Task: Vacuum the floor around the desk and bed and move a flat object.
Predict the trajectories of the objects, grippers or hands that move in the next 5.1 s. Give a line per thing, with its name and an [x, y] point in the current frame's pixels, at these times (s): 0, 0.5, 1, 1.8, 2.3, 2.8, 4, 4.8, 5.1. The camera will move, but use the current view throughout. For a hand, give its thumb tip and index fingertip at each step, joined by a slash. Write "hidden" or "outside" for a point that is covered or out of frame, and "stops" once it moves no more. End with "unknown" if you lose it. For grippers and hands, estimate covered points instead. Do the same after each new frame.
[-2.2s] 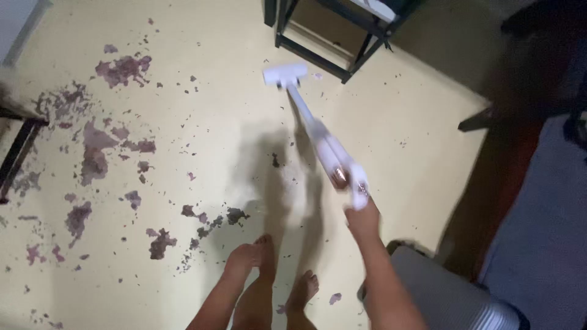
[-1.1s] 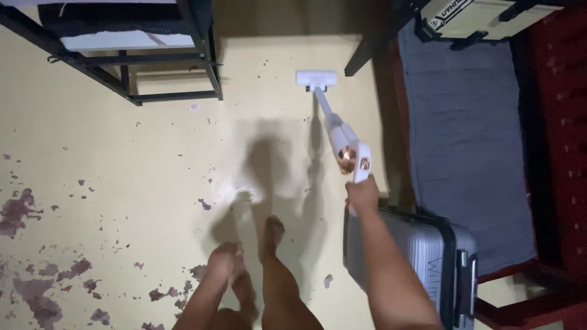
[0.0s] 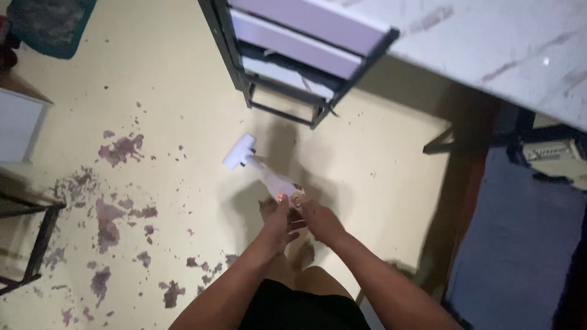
white stick vacuum: [273, 182] [249, 150] [272, 145] [292, 176] [350, 176] [377, 176] [384, 169] [349, 174] [342, 157]
black-framed chair with white slats: [292, 60] [292, 60] [287, 65] [401, 124] [479, 149] [499, 140] [502, 124] [462, 121] [462, 121]
left hand: [285, 198]/[302, 211] [273, 158]/[269, 154] [293, 150]/[292, 151] [308, 185]/[304, 186] [373, 178]/[365, 179] [399, 178]/[394, 180] [388, 176]/[401, 177] [308, 212]/[319, 211] [269, 209]/[279, 209]
right hand: [299, 205]/[305, 212] [361, 98]/[376, 84] [373, 45]/[382, 31] [515, 139]/[526, 134] [548, 187]/[541, 192] [549, 135]/[526, 136] [528, 135]/[505, 136] [384, 185]/[374, 196] [379, 175]/[368, 189]

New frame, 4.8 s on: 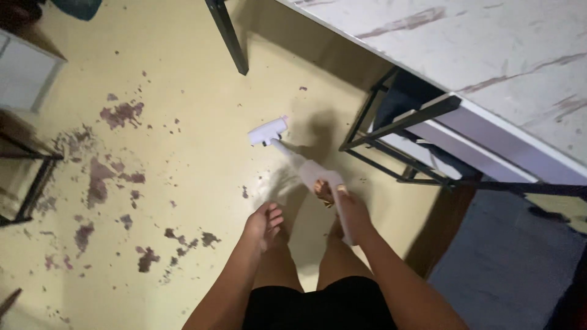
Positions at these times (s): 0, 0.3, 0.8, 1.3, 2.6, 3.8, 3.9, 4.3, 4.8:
white stick vacuum: [310, 171] [306, 154] [334, 126] [321, 114] [279, 150] [275, 117] [281, 92] [303, 35] [235, 132]
left hand: [265, 203]/[278, 205] [228, 193]/[238, 195] [256, 151]/[264, 157] [253, 129]/[257, 140] [238, 154]/[237, 159] [221, 122]/[225, 128] [222, 122]/[226, 127] [219, 119]/[226, 126] [201, 138]/[206, 148]
right hand: [341, 189]/[332, 198] [338, 178]/[327, 190] [358, 145]/[341, 154] [333, 142]/[320, 148] [248, 207]/[276, 205] [245, 184]/[269, 176] [262, 143]/[287, 138] [296, 47]/[316, 42] [235, 164]/[258, 158]

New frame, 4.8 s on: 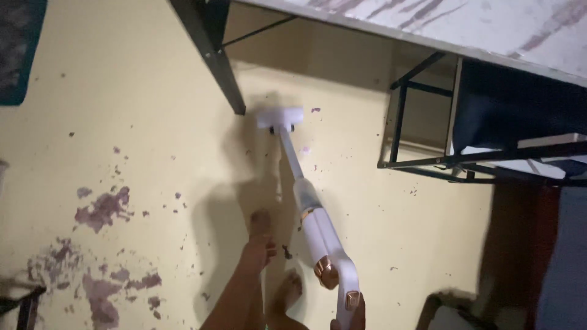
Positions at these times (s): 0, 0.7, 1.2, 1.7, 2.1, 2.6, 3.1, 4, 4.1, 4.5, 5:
white stick vacuum: [314, 217] [303, 119] [336, 259] [316, 250] [340, 276] [291, 245] [384, 249] [317, 246] [277, 225] [202, 236] [363, 255]
left hand: [266, 236]/[274, 244] [241, 308]/[250, 310] [263, 298]/[271, 304] [271, 302]/[273, 300] [273, 304]/[278, 309] [263, 317]/[269, 318] [274, 291]/[274, 292] [271, 300]/[273, 297] [260, 298]/[265, 298] [245, 291]/[247, 291] [272, 293]/[277, 295]
right hand: [338, 266]/[362, 245] [326, 168]/[350, 143] outside/[411, 315] outside/[384, 298] outside [361, 320]/[369, 287] outside outside/[384, 304] [331, 297]/[334, 270] [270, 277]/[272, 257] outside

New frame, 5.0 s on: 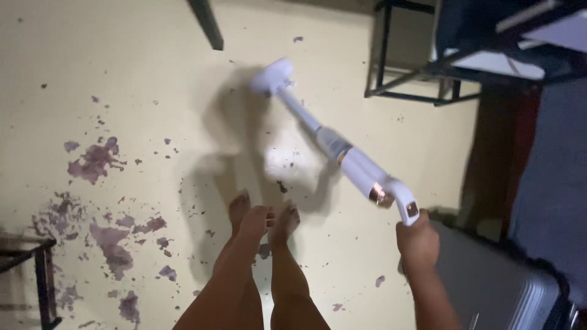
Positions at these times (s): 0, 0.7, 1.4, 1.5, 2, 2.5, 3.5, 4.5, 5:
white stick vacuum: [349, 159] [366, 238] [429, 248] [441, 247] [453, 237] [476, 234] [431, 197] [257, 116] [252, 90]
gray hard-shell suitcase: [491, 280] [491, 280] [491, 280] [491, 280] [490, 279] [481, 283] [446, 244] [310, 20] [310, 11]
left hand: [268, 208]/[274, 210] [299, 251]/[300, 257] [440, 322]/[432, 300] [444, 301]/[433, 291] [470, 274]/[462, 269] [484, 267]/[475, 265] [442, 230]/[436, 234] [306, 142]/[299, 141] unknown
right hand: [404, 226]/[414, 217] [395, 309]/[380, 308] [453, 299]/[425, 282] [479, 308]/[458, 288] outside [555, 321]/[569, 315] [496, 245]/[492, 252] outside outside

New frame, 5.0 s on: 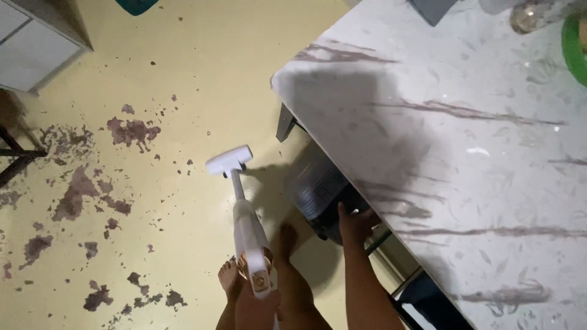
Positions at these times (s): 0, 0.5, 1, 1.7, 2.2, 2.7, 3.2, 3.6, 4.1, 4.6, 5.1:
white stick vacuum: [231, 236] [244, 218] [239, 227] [228, 244] [240, 284] outside outside outside outside outside outside
gray hard-shell suitcase: [326, 197] [325, 174] [326, 181] [319, 203] stops
right hand: [339, 202]/[376, 200] [349, 176]/[367, 184] [357, 176]/[372, 194] [256, 292]/[256, 281] [282, 289]/[291, 285] outside outside outside [190, 315]/[216, 304] outside outside

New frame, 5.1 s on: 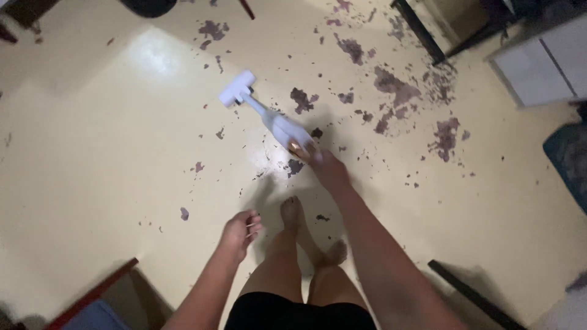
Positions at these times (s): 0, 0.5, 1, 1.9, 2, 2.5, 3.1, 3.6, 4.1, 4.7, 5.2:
white stick vacuum: [283, 130] [414, 231] [399, 126] [445, 146] [435, 113] [413, 23] [446, 184] [559, 114] [560, 95] outside [567, 51]
black-framed chair with white slats: [468, 20] [468, 20] [468, 20] [468, 20] [468, 20] [468, 20] [468, 20] [468, 20] [468, 20] outside outside
left hand: [249, 212]/[255, 214] [303, 192]/[307, 195] [333, 168]/[336, 172] [377, 111]/[375, 120] [364, 110]/[361, 119] [340, 27]/[338, 40] [404, 55]/[397, 67] [435, 68]/[430, 78] [499, 19]/[488, 42] outside outside
right hand: [307, 145]/[315, 156] [447, 288]/[460, 288] [422, 172]/[430, 157] [476, 204]/[484, 205] [457, 170]/[469, 165] [419, 71]/[427, 76] [427, 224]/[428, 238] [577, 144]/[533, 152] [553, 114]/[542, 117] outside/[579, 40] [562, 61]/[547, 69]

